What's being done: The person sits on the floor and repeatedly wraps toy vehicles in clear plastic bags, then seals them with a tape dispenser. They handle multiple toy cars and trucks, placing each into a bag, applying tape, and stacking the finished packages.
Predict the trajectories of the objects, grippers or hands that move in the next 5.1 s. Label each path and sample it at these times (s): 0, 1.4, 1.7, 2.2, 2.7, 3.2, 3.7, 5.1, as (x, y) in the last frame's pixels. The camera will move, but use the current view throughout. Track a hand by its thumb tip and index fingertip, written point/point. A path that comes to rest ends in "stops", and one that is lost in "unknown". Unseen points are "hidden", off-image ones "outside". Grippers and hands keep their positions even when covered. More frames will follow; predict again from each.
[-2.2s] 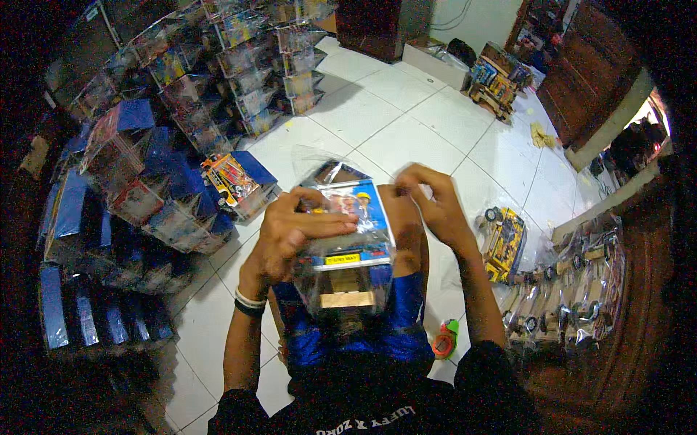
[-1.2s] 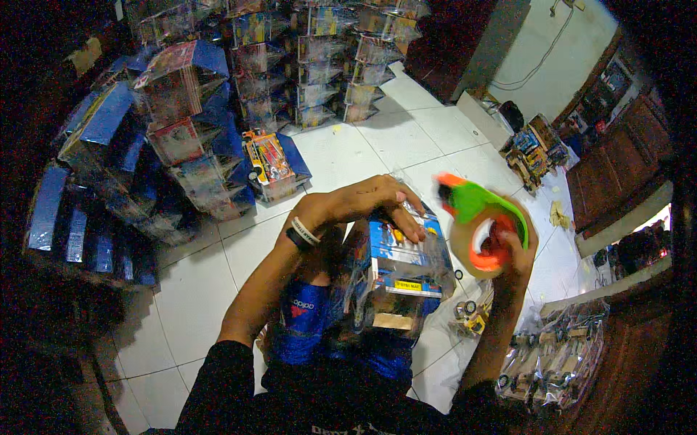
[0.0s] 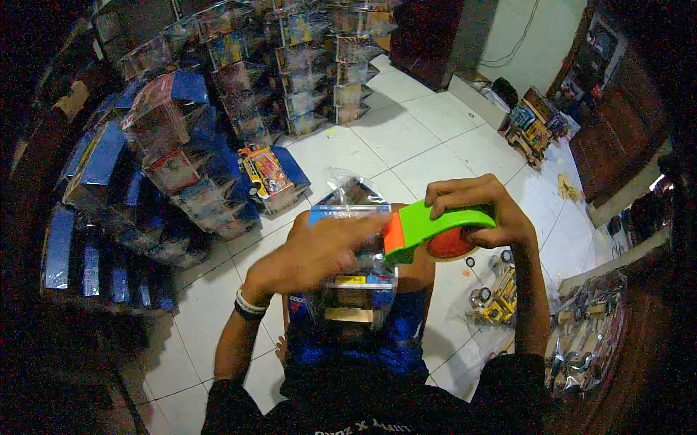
blue toy truck in clear plastic bag: (351, 259) (338, 254) (335, 252) (341, 254) (349, 276) (348, 268) (351, 267) (389, 267)
green and orange tape dispenser: (438, 231) (440, 309) (464, 313) (464, 313) (464, 313) (464, 313) (464, 313) (330, 234)
left hand: (357, 257)/(374, 217) (344, 163)/(340, 149) (348, 178)/(344, 153) (356, 223)/(339, 209) (352, 284)/(349, 258) (359, 305)/(368, 259) (354, 272)/(354, 221) (450, 320)/(432, 256)
right hand: (472, 244)/(441, 210) (440, 305)/(444, 301) (435, 245)/(443, 231) (338, 165)/(335, 163) (386, 238)/(379, 229) (375, 246)/(371, 204) (379, 258)/(376, 218) (346, 216)/(317, 211)

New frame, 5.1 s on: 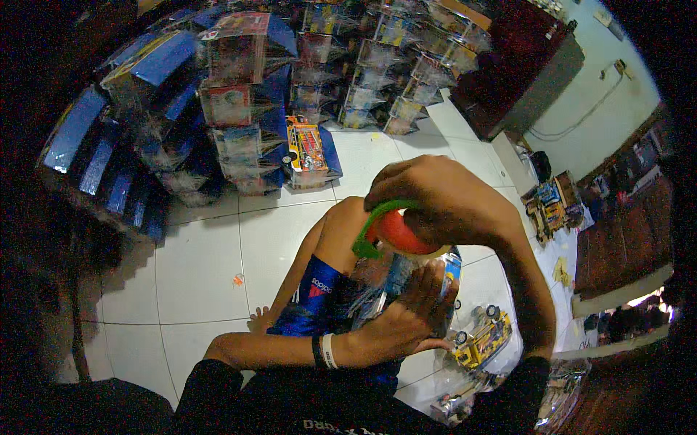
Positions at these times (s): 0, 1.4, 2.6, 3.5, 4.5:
blue toy truck in clear plastic bag: (405, 281) (417, 282) (379, 258) (367, 264) (402, 315)
green and orange tape dispenser: (397, 231) (424, 235) (478, 338) (410, 333) hidden
left hand: (448, 345)/(456, 284) (450, 351)/(464, 288) (430, 323)/(440, 259) (377, 217)/(379, 195) (368, 230)/(364, 224)
right hand: (407, 220)/(382, 205) (421, 219)/(397, 206) (480, 325)/(473, 314) (410, 336)/(423, 336) (451, 361)/(474, 338)

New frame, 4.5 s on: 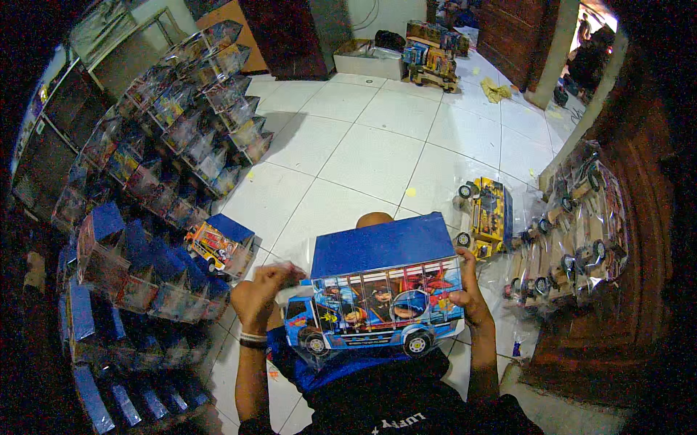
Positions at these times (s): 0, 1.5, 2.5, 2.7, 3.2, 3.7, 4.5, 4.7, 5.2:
blue toy truck in clear plastic bag: (379, 291) (295, 288) (299, 279) (301, 282) (305, 278) (307, 279) (308, 282) stops
left hand: (280, 269)/(278, 265) (289, 244)/(294, 237) (300, 248)/(286, 249) (296, 257)/(289, 255) (297, 265)/(293, 255) (299, 262)/(294, 260) (304, 266)/(296, 260) (305, 274)/(300, 271) (306, 269)/(296, 262)
right hand: (445, 296)/(457, 245) (301, 257)/(300, 251) (315, 251)/(307, 244) (313, 256)/(305, 246) (306, 257)/(306, 252) (305, 255)/(309, 253) (310, 262)/(310, 257) (307, 260)/(312, 257) (315, 269)/(310, 261)

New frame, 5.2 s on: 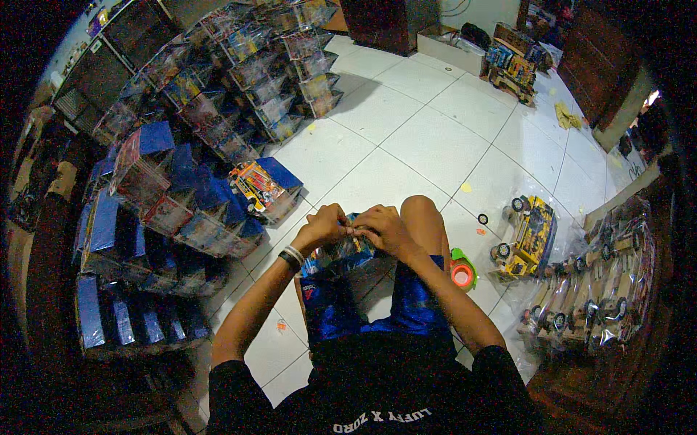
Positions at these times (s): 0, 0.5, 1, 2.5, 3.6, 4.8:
green and orange tape dispenser: (462, 271) (462, 271) (462, 271) (330, 197) (356, 251) (488, 253)
left hand: (349, 232)/(341, 223) (341, 257)/(346, 229) (355, 255)/(349, 232) (359, 253)/(355, 229) (356, 260)/(351, 228) (389, 272)/(377, 242)
right hand: (359, 234)/(356, 225) (354, 233)/(358, 229) (432, 207)/(439, 198) (335, 183)/(340, 177) (379, 271)/(371, 242) (496, 248)/(497, 243)

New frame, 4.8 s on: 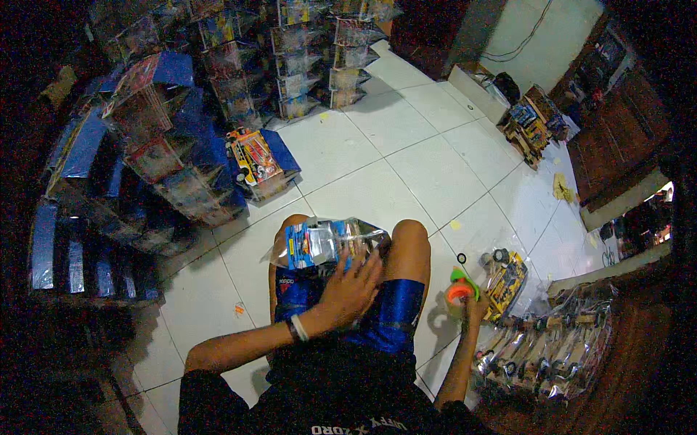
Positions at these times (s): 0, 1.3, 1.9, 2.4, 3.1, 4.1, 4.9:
blue toy truck in clear plastic bag: (332, 246) (342, 240) (376, 209) (351, 212) (253, 140) stops
green and orange tape dispenser: (461, 291) (431, 314) stops
left hand: (372, 288)/(369, 256) (305, 244)/(293, 201) (314, 198)/(307, 174) (320, 257)/(301, 230) (250, 163)/(241, 164) (248, 291)/(252, 290) (243, 268)/(246, 268)
right hand: (468, 289)/(470, 284) (378, 251)/(392, 212) (419, 209)/(417, 220) (414, 213)/(408, 211) (455, 335)/(447, 325) (447, 308)/(458, 314) (479, 307)/(473, 302)

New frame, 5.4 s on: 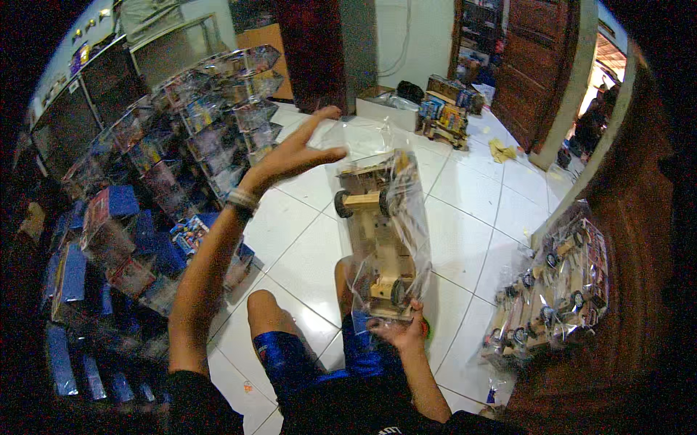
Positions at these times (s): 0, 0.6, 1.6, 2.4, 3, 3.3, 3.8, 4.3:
yellow toy truck in clear plastic bag: (383, 234) (305, 199) (322, 200) (350, 180) (302, 277) (284, 293) (291, 303) (285, 307)
left hand: (340, 162)/(331, 125) (303, 58)/(290, 82) (234, 115)/(227, 125) (262, 63)/(247, 70) (283, 175)/(269, 188) (342, 347)/(319, 346) (346, 373)/(325, 370) (231, 300)/(235, 282)
right hand: (414, 301)/(389, 294) (369, 295)/(369, 279) (424, 216)/(427, 201) (456, 227)/(451, 203) (358, 359)/(368, 352) (375, 307)/(376, 310) (275, 214)/(267, 219) (316, 297)/(300, 289)

